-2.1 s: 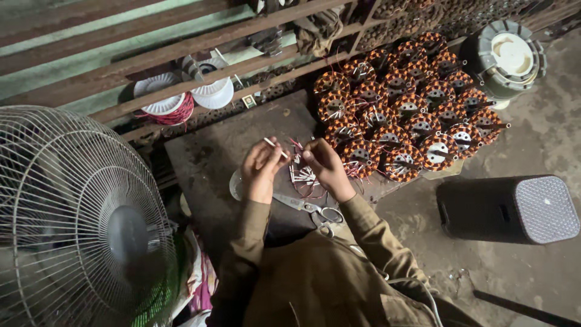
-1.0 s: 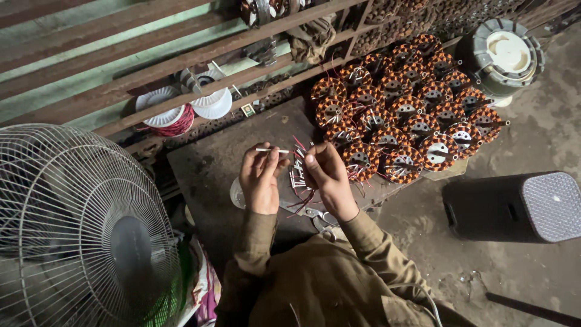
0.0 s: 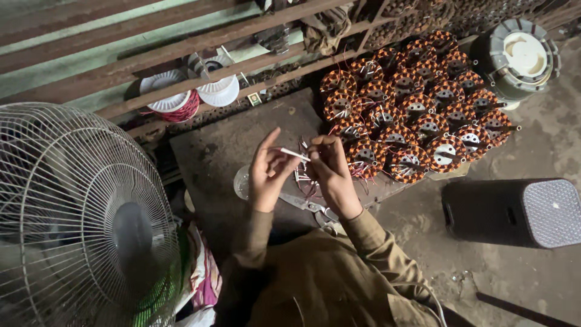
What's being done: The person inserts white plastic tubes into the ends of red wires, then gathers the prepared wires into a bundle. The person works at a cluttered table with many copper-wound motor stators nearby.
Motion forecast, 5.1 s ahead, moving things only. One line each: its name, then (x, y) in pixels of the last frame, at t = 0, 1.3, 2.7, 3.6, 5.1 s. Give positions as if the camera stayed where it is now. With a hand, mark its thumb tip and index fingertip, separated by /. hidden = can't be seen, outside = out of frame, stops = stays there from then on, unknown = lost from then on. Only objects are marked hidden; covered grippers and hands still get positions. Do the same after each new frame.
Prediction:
small bunch of red wires: (310, 161) (340, 164) (361, 168) (361, 174) (363, 175)
white plastic tube: hidden hidden (309, 141) (348, 164) hidden
left hand: (296, 162)/(276, 131) (262, 175)/(257, 159) (311, 148)/(291, 132) (354, 170)/(335, 130) (269, 175)/(266, 172)
right hand: (312, 153)/(313, 143) (345, 167)/(349, 149) (370, 172)/(379, 156) (367, 169)/(371, 156) (365, 164)/(368, 160)

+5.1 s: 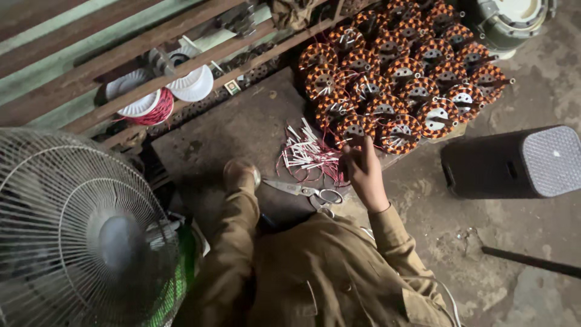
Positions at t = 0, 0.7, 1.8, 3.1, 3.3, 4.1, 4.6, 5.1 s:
small bunch of red wires: (345, 159) (338, 157) (341, 155) (516, 168) (512, 166) (510, 169) (527, 164) (525, 169)
few white plastic tubes: hidden hidden (313, 222) (505, 108) (508, 111) (508, 113) (510, 115) (516, 115)
left hand: (256, 167)/(253, 164) (258, 167)/(253, 159) (317, 228)/(324, 213) (512, 116)/(506, 70) (516, 117)/(510, 70) (513, 120)/(510, 76) (517, 118)/(514, 78) (524, 118)/(519, 80)
right hand: (347, 148)/(349, 143) (339, 156)/(341, 157) (345, 156)/(346, 159) (518, 191)/(515, 186) (513, 189)/(510, 184) (515, 190)/(508, 185) (526, 183)/(532, 183) (521, 178)/(534, 181)

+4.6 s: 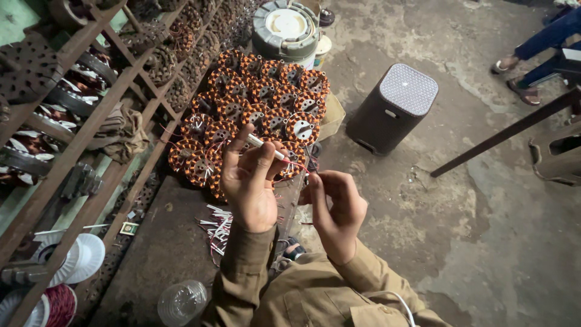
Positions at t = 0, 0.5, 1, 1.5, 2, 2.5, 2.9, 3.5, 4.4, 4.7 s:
clear plastic jar: (182, 302) (182, 302) (182, 302) (182, 302) (182, 302) (182, 302) (182, 302) (171, 295) (165, 301) (165, 301)
small bunch of red wires: (302, 168) (303, 173) (295, 175) (297, 175) (287, 175) (231, 216) (243, 224) hidden hidden hidden
few white plastic tubes: (266, 148) (271, 145) (269, 144) (274, 149) (270, 159) (215, 206) hidden hidden hidden hidden
left hand: (267, 150)/(250, 125) (272, 146)/(255, 123) (266, 148)/(255, 122) (285, 158)/(265, 127) (284, 169)/(267, 141) (208, 227)/(186, 205) outside (162, 312)/(142, 307) (197, 243)/(194, 244) (207, 246)/(203, 245)
right hand: (312, 180)/(316, 177) (306, 180)/(313, 177) (302, 186)/(305, 182) (301, 186)/(303, 179) (296, 182)/(299, 162) (238, 212)/(235, 201) (238, 217)/(244, 211) (260, 231)/(263, 229) (214, 212)/(209, 206) (219, 225)/(221, 226)

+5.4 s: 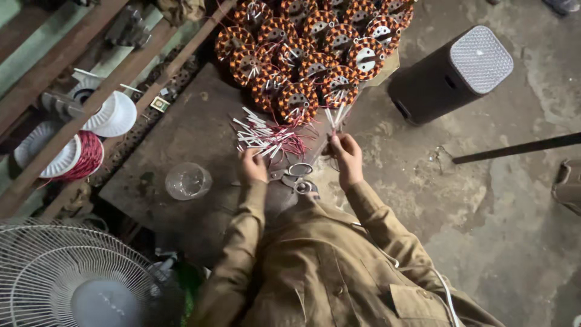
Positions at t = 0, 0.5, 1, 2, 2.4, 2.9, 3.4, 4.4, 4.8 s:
bundle of red wires with white sleeves: (334, 129) (374, 123) (327, 112) (364, 84) (391, 102) (321, 114) (330, 105) (372, 89) (364, 95)
left hand: (263, 149)/(261, 144) (272, 136)/(274, 134) (250, 122)/(253, 118) (285, 118)/(284, 112) (284, 134)/(283, 130) (299, 130)/(303, 123) (324, 120)/(337, 109) (259, 147)/(254, 137) (262, 147)/(259, 141)
right hand: (333, 138)/(329, 142) (376, 132)/(371, 137) (335, 119)/(333, 120) (366, 95)/(359, 101) (391, 110)/(384, 114) (329, 126)/(327, 123) (332, 122)/(325, 119) (378, 96)/(373, 106) (369, 101)/(363, 111)

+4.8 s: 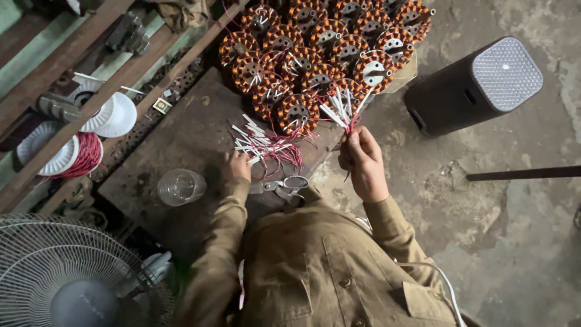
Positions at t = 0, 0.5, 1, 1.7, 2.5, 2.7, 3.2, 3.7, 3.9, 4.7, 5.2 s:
bundle of red wires with white sleeves: (349, 127) (295, 142) (296, 146) (328, 132) (293, 132) (298, 135) (307, 131) (316, 127) (315, 129) (308, 130) (320, 133)
left hand: (254, 160)/(251, 154) (266, 159)/(261, 153) (277, 154)/(275, 144) (269, 161)/(260, 162) (286, 153)/(283, 148) (299, 148)/(294, 145) (284, 150)/(280, 152) (265, 162)/(259, 167) (267, 159)/(263, 162) (308, 156)/(308, 147) (309, 168)/(311, 151)
right hand: (354, 134)/(347, 143) (302, 148)/(302, 153) (304, 150)/(303, 157) (335, 136)/(329, 147) (300, 136)/(295, 142) (306, 139)/(301, 147) (318, 134)/(314, 143) (325, 131)/(321, 142) (324, 133)/(319, 144) (316, 134)/(311, 133) (332, 128)/(331, 134)

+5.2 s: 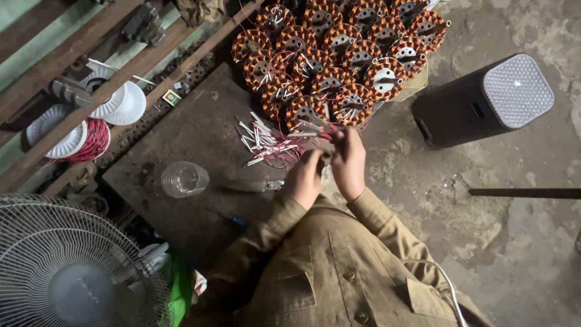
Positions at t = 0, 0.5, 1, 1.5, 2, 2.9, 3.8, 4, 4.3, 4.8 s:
bundle of red wires with white sleeves: (328, 135) (342, 122) (330, 120) (317, 128) (338, 120) (359, 125) (361, 123) (363, 123) (358, 121) (336, 113)
left hand: (314, 170)/(317, 153) (270, 147)/(261, 152) (310, 149)/(305, 147) (320, 148)/(320, 141) (288, 152)/(287, 144) (266, 148)/(267, 154) (280, 150)/(268, 152) (270, 150)/(269, 156) (253, 163)/(256, 166) (271, 161)/(271, 155)
right hand: (340, 132)/(339, 138) (353, 127)/(344, 138) (339, 124)/(332, 134) (327, 130)/(326, 137) (350, 123)/(344, 134) (372, 132)/(366, 138) (373, 129)/(366, 136) (375, 128)/(368, 136) (369, 126)/(364, 134) (350, 113)/(346, 131)

